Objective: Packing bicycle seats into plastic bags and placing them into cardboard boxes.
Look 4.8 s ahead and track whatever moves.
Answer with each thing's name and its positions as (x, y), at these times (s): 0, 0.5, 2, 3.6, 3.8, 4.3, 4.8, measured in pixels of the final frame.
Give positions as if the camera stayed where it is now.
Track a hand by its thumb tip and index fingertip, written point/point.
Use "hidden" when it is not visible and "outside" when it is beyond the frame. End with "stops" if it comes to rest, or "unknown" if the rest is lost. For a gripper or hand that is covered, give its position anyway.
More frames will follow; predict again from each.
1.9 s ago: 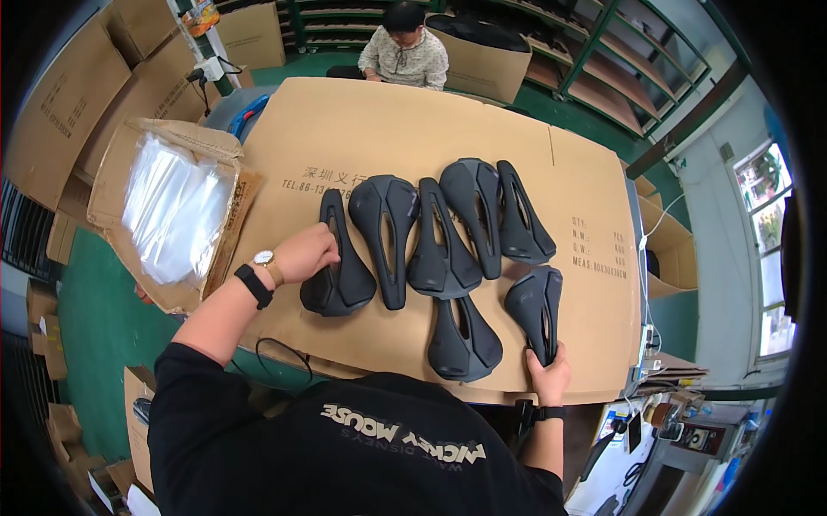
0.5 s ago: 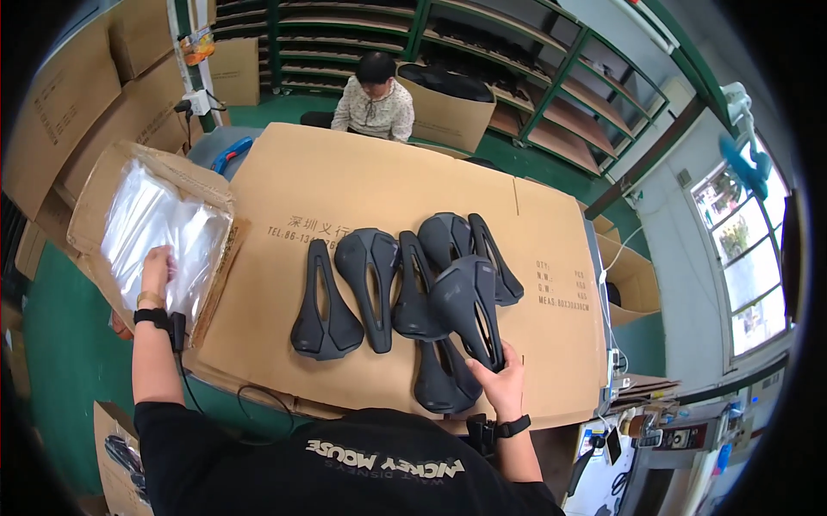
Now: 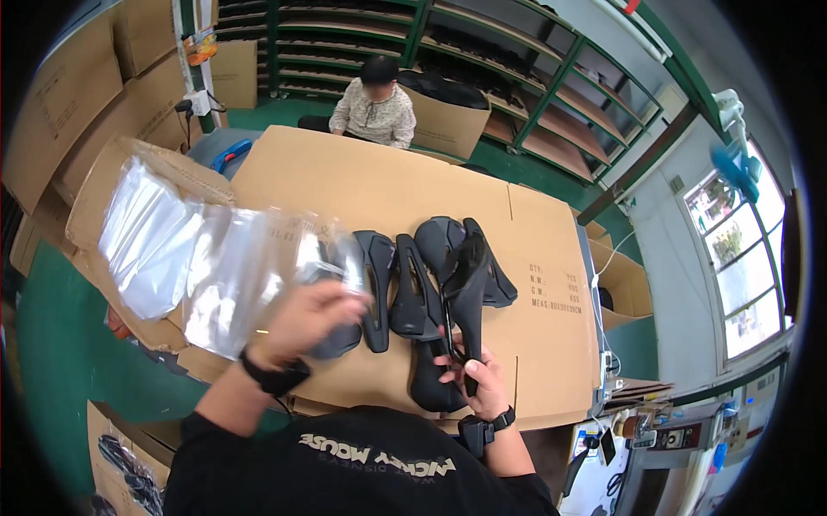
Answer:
black bicycle seat: (465, 297) (437, 299) (488, 297) (340, 232) (261, 287) (158, 479) (180, 508)
clear plastic bag: (300, 264) (350, 312) (385, 318) (344, 248) (254, 294) (169, 482) (192, 513)
clear plastic bag: (226, 290) (262, 318) stops
left hand: (352, 305)/(360, 302) (374, 319)/(374, 328) (312, 289)/(310, 290) (375, 349)/(384, 338) (316, 351)/(326, 323) (200, 485)/(188, 489) (190, 514)/outside
right hand: (455, 366)/(452, 339) (442, 362)/(429, 334) (489, 352)/(485, 323) (377, 303)/(393, 248) (332, 343)/(322, 293) (387, 331)/(377, 320) (472, 324)/(471, 314)

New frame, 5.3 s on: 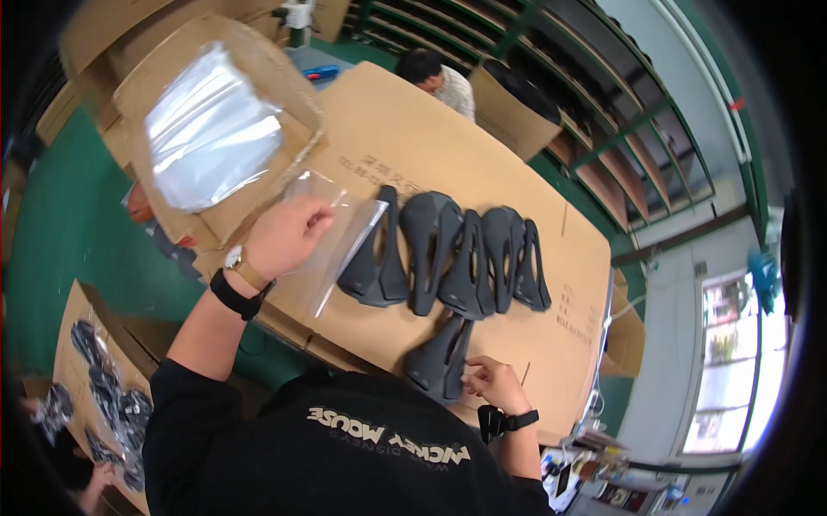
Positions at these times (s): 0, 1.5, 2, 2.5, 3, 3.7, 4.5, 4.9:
black bicycle seat: (439, 359) (473, 333) (483, 310) (408, 349) (384, 323) (164, 365) hidden hidden
clear plastic bag: (326, 245) (314, 236) (357, 272) (364, 291) (361, 293) (145, 373) hidden hidden
left hand: (317, 220)/(316, 206) (309, 242)/(303, 233) (361, 265)/(366, 266) (398, 337)/(403, 326) (344, 265)/(354, 268) (177, 367)/(177, 358) (215, 204)/(215, 192) (236, 182)/(237, 188)
right hand: (471, 375)/(475, 358) (466, 378)/(495, 361) (469, 363)/(493, 344) (427, 402)/(406, 356) (433, 363)/(423, 325) (273, 391)/(231, 374) (412, 292)/(407, 280) (411, 282)/(395, 249)

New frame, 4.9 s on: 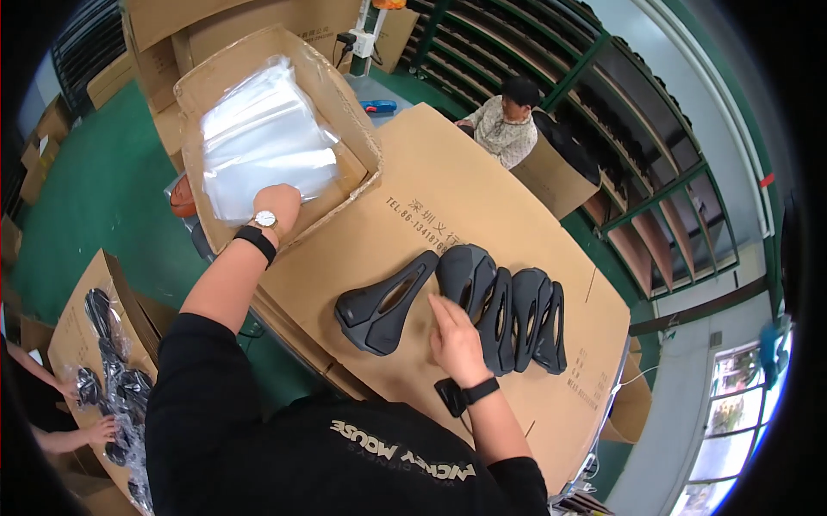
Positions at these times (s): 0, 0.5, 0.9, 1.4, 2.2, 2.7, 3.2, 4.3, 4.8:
black bicycle seat: (384, 307) (359, 312) (398, 321) (454, 287) (448, 276) (243, 281) (106, 416) hidden hidden
black bicycle seat: (464, 284) (464, 284) (464, 284) (464, 284) (464, 284) (464, 284) (464, 284) (436, 297) (474, 311)
clear plastic bag: hidden (282, 183) (284, 178) (358, 210) (450, 302) (274, 276) (111, 419) hidden hidden
clear plastic bag: hidden hidden hidden (312, 221) (319, 239) (319, 239) (319, 239) (335, 254) (362, 283)
left hand: (288, 200)/(288, 205) (282, 186)/(277, 186) (283, 174)/(262, 168) (391, 257)/(400, 254) (461, 411)/(470, 410) (306, 319)/(316, 301) (119, 402)/(125, 415) (355, 310)/(355, 296) (363, 235)/(370, 225)
right hand: (440, 330)/(432, 297) (413, 333)/(410, 303) (417, 362)/(433, 329) (448, 352)/(434, 315) (439, 317)/(470, 291) (361, 368)/(341, 344) (413, 346)/(407, 345) (434, 351)/(464, 321) (465, 363)/(481, 343)

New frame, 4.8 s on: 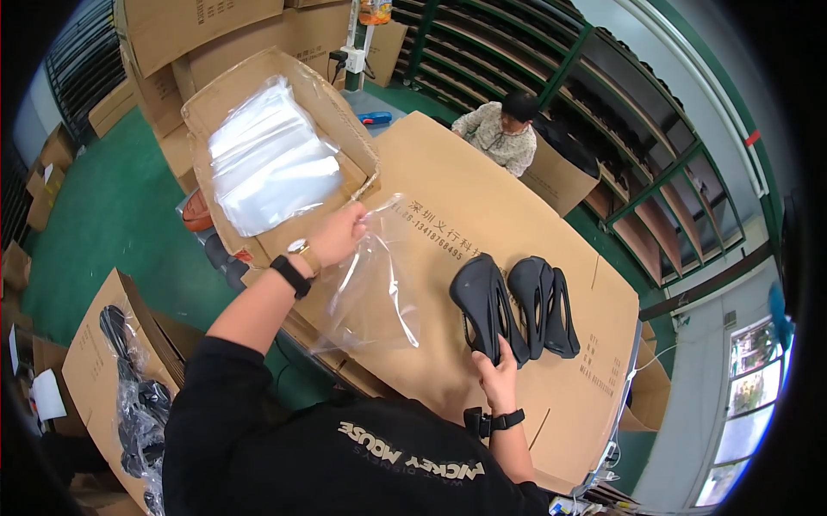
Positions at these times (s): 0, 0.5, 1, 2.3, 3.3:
black bicycle seat: (481, 303) (493, 329) (467, 323) (443, 336) (453, 270)
clear plastic bag: (371, 281) (372, 288) (394, 269) (391, 298) (460, 297)
left hand: (369, 236)/(375, 227) (380, 352)/(376, 338) (388, 317)/(386, 322) (392, 310)/(404, 314) (410, 348)/(419, 341)
right hand: (475, 354)/(490, 334) (485, 375)/(506, 360) (468, 383)/(485, 362) (462, 391)/(452, 357) (431, 338)/(459, 312)

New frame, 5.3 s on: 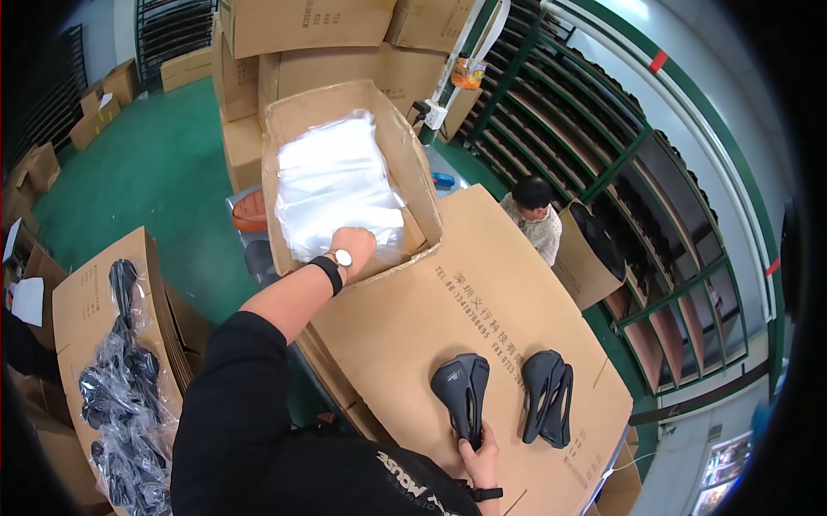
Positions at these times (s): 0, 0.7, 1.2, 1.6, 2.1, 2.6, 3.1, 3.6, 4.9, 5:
black bicycle seat: (463, 393) (458, 383) (504, 386) (505, 384) (466, 377) (428, 352) (138, 374) (140, 374) hidden hidden
black bicycle seat: (540, 388) (540, 388) (540, 388) (540, 388) (540, 388) (540, 388) (540, 388) (540, 388) (503, 406) (503, 407)
clear plastic bag: (349, 235) (348, 230) (412, 269) (435, 358) (475, 375) (431, 363) (153, 383) (147, 387) hidden hidden
left hand: (364, 246)/(364, 246) (360, 214)/(340, 211) (437, 316)/(437, 315) (445, 356)/(452, 364) (461, 430)/(473, 427) (445, 401)/(444, 369) (164, 384)/(149, 387) (117, 355)/(100, 351) (353, 231)/(338, 225) (354, 222)/(340, 219)
right hand: (460, 439)/(479, 422) (451, 427)/(474, 411) (491, 422)/(484, 409) (487, 432)/(489, 408) (462, 431)/(475, 409) (421, 415)/(449, 383) (424, 398)/(417, 393) (498, 403)/(505, 393) (483, 449)/(503, 434) (483, 452)/(504, 438)

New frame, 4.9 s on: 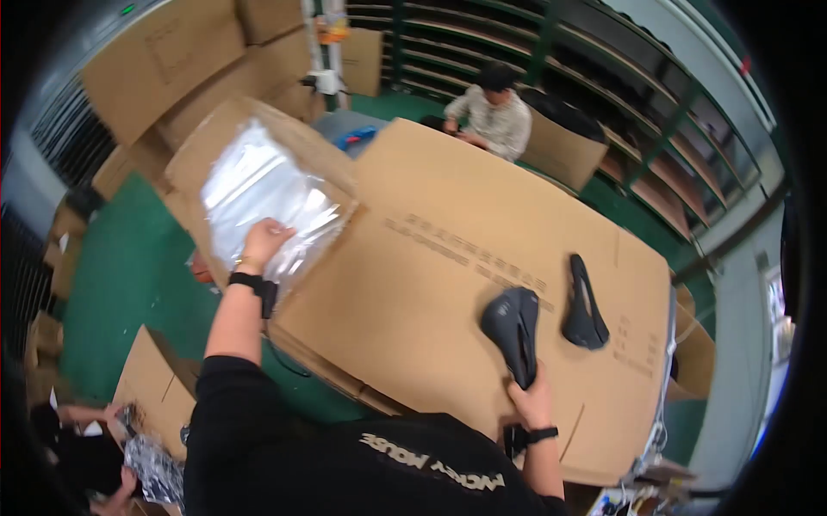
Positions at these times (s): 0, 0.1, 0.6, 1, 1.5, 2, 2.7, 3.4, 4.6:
black bicycle seat: (513, 330) (514, 331) (511, 329) (513, 331) (513, 330) (509, 321) (449, 372) (484, 341) (509, 335)
clear plastic bag: hidden hidden hidden (296, 229) (288, 231) (335, 277) (404, 336) (401, 355) (437, 324)
left hand: (290, 231)/(276, 233) (285, 223)/(274, 227) (251, 165)/(240, 152) (298, 227)/(292, 230) (282, 211)/(279, 218) (407, 289)/(395, 284) (451, 383)/(460, 372) (439, 369)/(439, 364) (388, 309)/(380, 297)
right hand: (515, 381)/(531, 357) (518, 384)/(535, 360) (516, 380)/(533, 356) (513, 381)/(532, 358) (516, 382)/(535, 358) (502, 371)/(516, 362) (456, 414)/(454, 372) (491, 391)/(478, 367) (505, 391)/(520, 366)

